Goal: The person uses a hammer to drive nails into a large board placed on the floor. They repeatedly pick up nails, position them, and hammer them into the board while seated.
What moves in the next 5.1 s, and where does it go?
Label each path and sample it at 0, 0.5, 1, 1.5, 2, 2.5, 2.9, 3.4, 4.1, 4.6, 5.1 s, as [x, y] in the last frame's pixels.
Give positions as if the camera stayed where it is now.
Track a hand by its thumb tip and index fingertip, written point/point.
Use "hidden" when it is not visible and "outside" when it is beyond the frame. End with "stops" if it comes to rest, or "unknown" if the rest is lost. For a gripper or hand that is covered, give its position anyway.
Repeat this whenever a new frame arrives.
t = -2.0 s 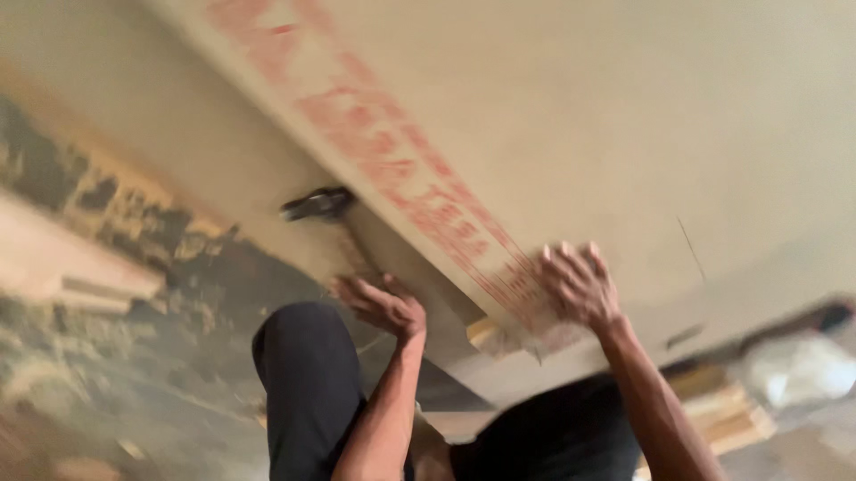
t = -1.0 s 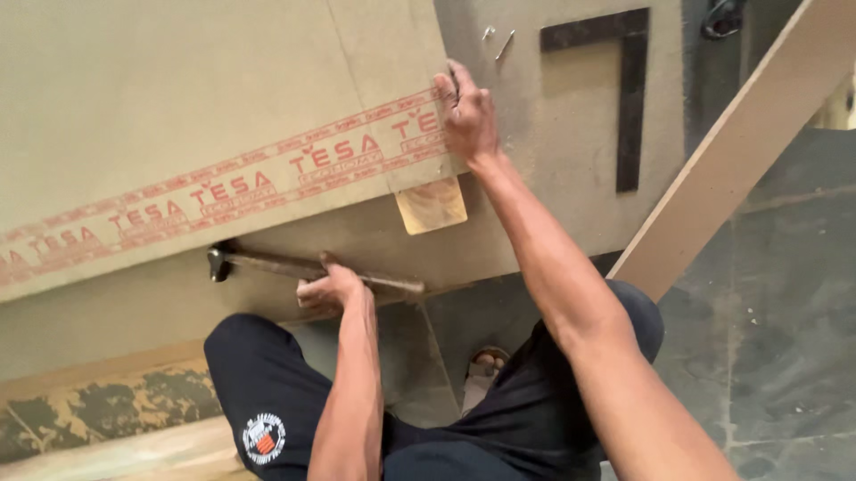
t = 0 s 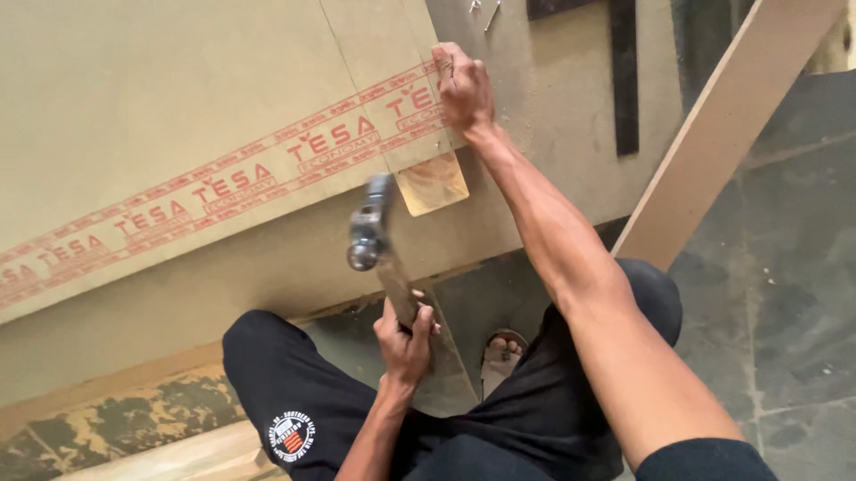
ball-peen hammer with wooden handle: [391, 274] [379, 282] [360, 375] [364, 391] [340, 404] [331, 411] [167, 366] [376, 241] [364, 390] [324, 404] [345, 404]
left hand: [427, 310]/[420, 301] [428, 301]/[427, 299] [417, 315]/[416, 315] [409, 334]/[399, 319] [410, 326]/[402, 320] [382, 387]/[381, 353] [354, 327]/[338, 318] [404, 283]/[384, 276] [402, 355]/[388, 334] [371, 361]/[356, 332] [385, 363]/[365, 350]

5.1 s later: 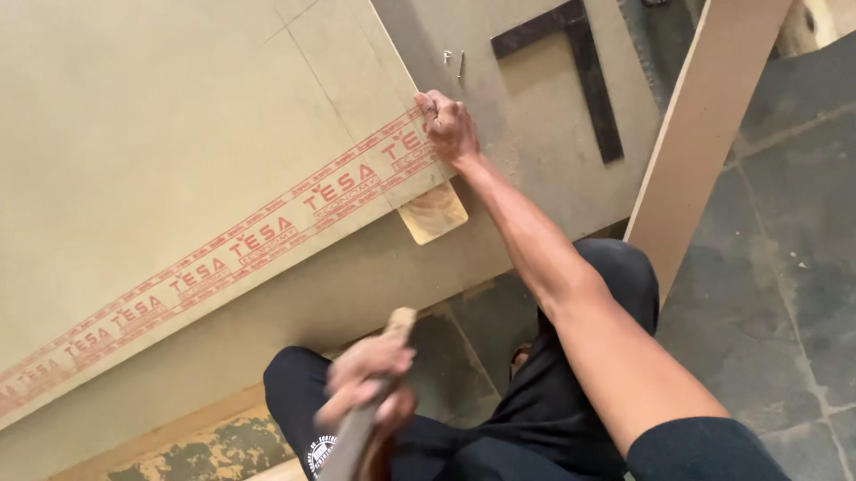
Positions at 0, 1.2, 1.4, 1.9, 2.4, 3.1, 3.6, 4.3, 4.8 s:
ball-peen hammer with wooden handle: [358, 421] [410, 254] [389, 227] [375, 246] [387, 234] [368, 226] [332, 145] [313, 146] [300, 85]
steel nail: [461, 65] [461, 65] [461, 65] [448, 63] [382, 145] [415, 112] outside outside outside
left hand: [392, 381]/[373, 371] [423, 303]/[406, 293] [393, 286]/[381, 283] [387, 276]/[374, 281] [396, 275]/[378, 276] [399, 264]/[399, 268] [356, 180]/[345, 182] [342, 183]/[334, 184] [326, 141]/[313, 144]
right hand: [422, 94]/[424, 109] [417, 88]/[422, 100] [416, 84]/[424, 97] [443, 75]/[458, 71] [388, 150]/[385, 146] [421, 109]/[419, 107] outside [319, 5]/outside [322, 5]/outside

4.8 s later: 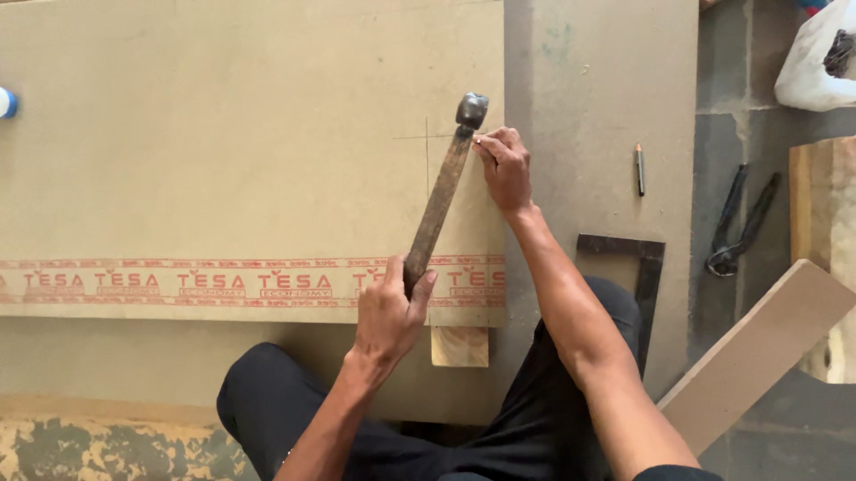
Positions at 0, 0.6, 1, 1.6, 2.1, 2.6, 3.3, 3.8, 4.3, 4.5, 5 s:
ball-peen hammer with wooden handle: [435, 214] [426, 175] [412, 217] [404, 198] [411, 226] [415, 207] [448, 221] [425, 219] [334, 324] [429, 235] [440, 238]
left hand: [433, 273]/[414, 261] [423, 266]/[405, 247] [417, 265]/[410, 272] [412, 251]/[405, 257] [423, 270]/[417, 273] [421, 250]/[422, 251] [437, 282]/[427, 273] [432, 266]/[421, 249] [427, 285]/[417, 262] [435, 272]/[420, 265] [449, 275]/[431, 274]
right hand: [475, 146]/[477, 140] [474, 145]/[475, 145] [484, 143]/[483, 137] [492, 102]/[490, 109] [495, 95]/[494, 98] [494, 100]/[487, 110] [498, 90]/[495, 110] [498, 99]/[494, 120] [498, 105]/[495, 126] [501, 99]/[496, 117] [499, 107]/[493, 127]

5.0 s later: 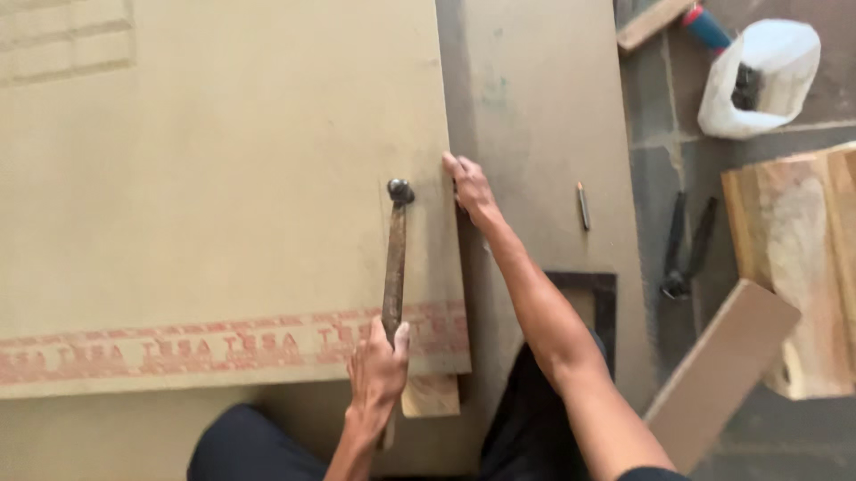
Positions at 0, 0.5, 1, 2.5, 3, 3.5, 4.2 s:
ball-peen hammer with wooden handle: [395, 281] [394, 265] [394, 257] [386, 276] [383, 274] [381, 270] [390, 275]
small bunch of steel nails: hidden hidden hidden hidden [687, 104] [701, 95] [520, 210]
left hand: [405, 318]/[389, 317] [407, 302]/[384, 300] [408, 309]/[385, 308] [412, 316]/[397, 319] stops

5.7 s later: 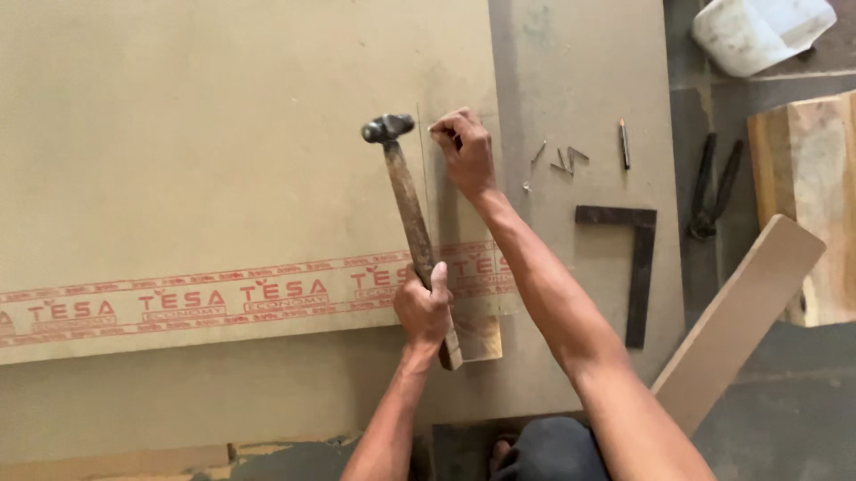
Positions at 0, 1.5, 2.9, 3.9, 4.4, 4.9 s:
ball-peen hammer with wooden handle: [412, 224] [409, 248] [67, 265] [381, 243] [412, 226] [413, 228]
steel nail: [433, 130] [432, 147] [430, 146] hidden hidden hidden
left hand: [444, 262]/[438, 273] [423, 276]/[403, 276] [314, 290]/[306, 260] [396, 287]/[385, 289] [431, 269]/[410, 267] [418, 261]/[402, 264]
right hand: [439, 128]/[440, 124] [437, 140]/[436, 138] [485, 153]/[502, 137] [494, 155]/[500, 142] stops

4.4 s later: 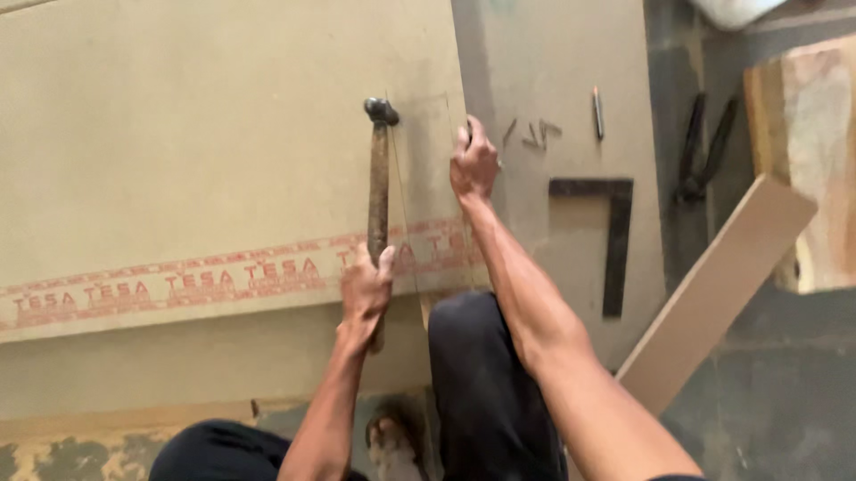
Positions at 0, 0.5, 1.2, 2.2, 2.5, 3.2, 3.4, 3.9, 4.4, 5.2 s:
ball-peen hammer with wooden handle: [379, 207] [381, 209] [320, 175] [343, 198] [348, 218] [362, 338] [381, 365] [391, 383] [331, 452] [399, 368]
steel nail: [551, 127] [551, 127] [551, 127] [545, 132] [495, 185] [408, 305] [408, 307] [413, 310] hidden hidden
left hand: [396, 245]/[380, 244] [385, 239]/[374, 242] [370, 231]/[366, 230] [363, 227]/[358, 233] [368, 231]/[359, 234] [386, 378]/[375, 382] [395, 409]/[383, 406] [403, 431]/[389, 426] [396, 460]/[389, 467] [414, 417]/[401, 419]
right hand: [464, 130]/[470, 118] [462, 129]/[470, 116] [469, 132]/[471, 121] [553, 116]/[553, 116] [503, 173]/[504, 158] [427, 288]/[421, 286] [428, 290]/[422, 287] [428, 289]/[424, 289] [422, 330]/[418, 325] [463, 217]/[472, 227]

